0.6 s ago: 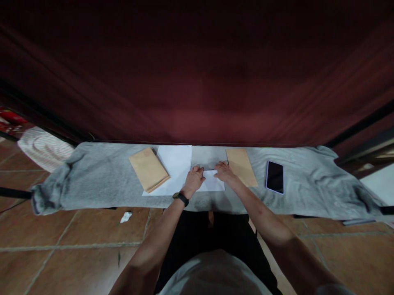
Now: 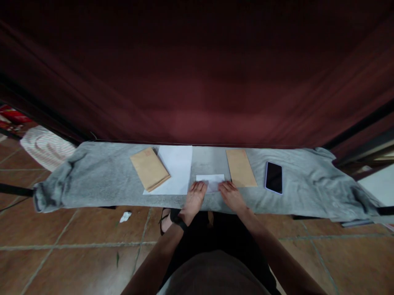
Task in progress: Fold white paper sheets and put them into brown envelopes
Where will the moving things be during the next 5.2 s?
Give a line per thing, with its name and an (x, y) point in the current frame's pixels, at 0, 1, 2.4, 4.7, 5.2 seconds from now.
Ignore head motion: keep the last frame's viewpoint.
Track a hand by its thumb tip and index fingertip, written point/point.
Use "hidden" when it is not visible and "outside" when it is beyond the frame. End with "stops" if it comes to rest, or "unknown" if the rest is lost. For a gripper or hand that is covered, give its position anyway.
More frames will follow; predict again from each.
folded white paper sheet: (211, 182) (209, 178) (210, 186) (202, 188) (202, 190)
brown envelope: (150, 168) (150, 168) (150, 168) (148, 166) (163, 177)
left hand: (201, 191)/(208, 185) (214, 190)/(209, 178) (207, 206)/(204, 190) (147, 179)/(140, 185) unknown
right hand: (223, 190)/(217, 189) (212, 191)/(211, 179) (213, 205)/(215, 191) (214, 190)/(219, 179) (214, 190)/(218, 179)

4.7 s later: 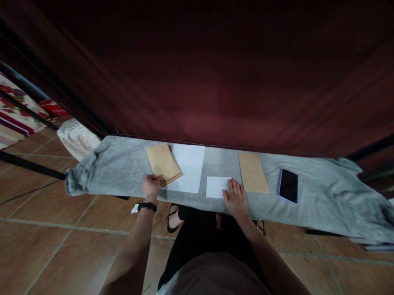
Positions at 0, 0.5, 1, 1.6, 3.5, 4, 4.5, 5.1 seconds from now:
folded white paper sheet: (219, 187) (219, 188) (234, 188) (234, 188) (234, 188) (234, 188) (234, 188) (226, 187)
brown envelope: (163, 162) (177, 174) (194, 189) (203, 191) (220, 231) (221, 231) (211, 215) (191, 198)
right hand: (225, 192)/(230, 181) (225, 192)/(229, 181) (216, 196)/(213, 195) (223, 198)/(218, 194) unknown

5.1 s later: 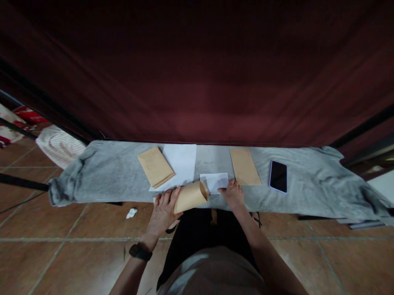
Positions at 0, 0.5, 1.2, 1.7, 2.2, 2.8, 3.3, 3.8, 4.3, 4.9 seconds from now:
folded white paper sheet: (215, 183) (217, 181) (221, 191) (218, 192) (219, 188) hidden hidden hidden hidden hidden
brown envelope: (184, 197) (184, 198) (184, 196) (188, 197) (194, 198) (195, 198) (198, 195) (206, 182) (211, 176) (214, 175)
left hand: (179, 209)/(179, 188) (178, 209)/(180, 186) (182, 208)/(181, 185) (185, 209)/(185, 185) (191, 211)/(191, 186) (193, 211)/(193, 185) (194, 208)/(194, 183) (197, 193)/(189, 176) (219, 192)/(215, 191) (209, 189)/(207, 185)
right hand: (220, 190)/(229, 183) (229, 184)/(229, 184) (233, 191)/(233, 195) (224, 194)/(223, 200) (216, 196)/(215, 203) (215, 198)/(210, 200) (218, 194)/(219, 186) (224, 189)/(223, 189) (224, 189)/(224, 186) (231, 190)/(228, 184)

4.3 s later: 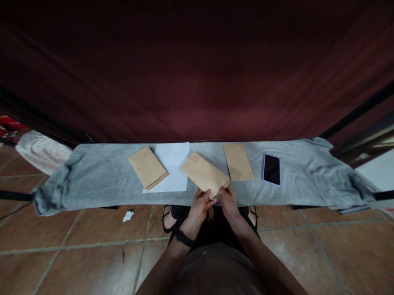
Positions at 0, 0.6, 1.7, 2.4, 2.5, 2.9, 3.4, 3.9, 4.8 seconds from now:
left hand: (212, 190)/(209, 189) (203, 187)/(202, 184) (217, 172)/(219, 164) (217, 195)/(220, 183) (216, 199)/(219, 186) (214, 201)/(218, 193) (213, 203)/(219, 193) (213, 203)/(218, 193) (212, 204)/(216, 195)
right hand: (218, 187)/(218, 184) (225, 187)/(222, 181) (219, 190)/(213, 183) (222, 189)/(215, 184) (222, 188)/(216, 182) (211, 184)/(204, 178) (205, 166)/(202, 158) (205, 180)/(199, 173) (216, 198)/(210, 187)

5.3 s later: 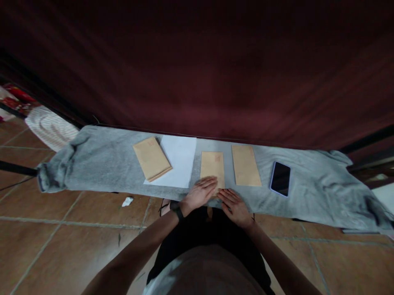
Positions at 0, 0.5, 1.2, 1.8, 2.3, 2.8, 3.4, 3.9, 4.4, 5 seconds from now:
left hand: (215, 191)/(219, 184) (222, 171)/(224, 163) (214, 196)/(220, 187) (207, 196)/(213, 191) (208, 204)/(214, 196) (205, 204)/(211, 193) (207, 207)/(210, 192) (211, 209)/(215, 194) stops
right hand: (222, 205)/(216, 195) (224, 204)/(216, 194) (222, 202)/(216, 196) (222, 197)/(217, 195) (221, 198)/(217, 193) (216, 208)/(214, 195) (222, 208)/(220, 195) (217, 209)/(214, 195) (216, 201)/(212, 188) (212, 170)/(211, 161)

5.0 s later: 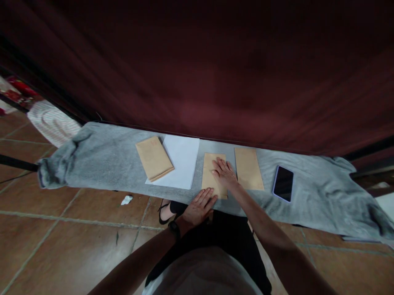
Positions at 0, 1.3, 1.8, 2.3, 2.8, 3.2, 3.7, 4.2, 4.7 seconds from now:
left hand: (212, 210)/(217, 197) (212, 212)/(216, 198) (210, 210)/(217, 197) (210, 208)/(212, 195) (223, 191)/(222, 178) (224, 172)/(224, 162) (224, 177)/(225, 166) (216, 208)/(218, 194) (207, 203)/(207, 192)
right hand: (214, 172)/(213, 162) (216, 202)/(213, 189) (218, 211)/(217, 196) (220, 211)/(219, 197) (223, 211)/(218, 197) (225, 211)/(218, 196) (225, 211)/(219, 196) (223, 211)/(216, 198) (221, 211)/(219, 198)

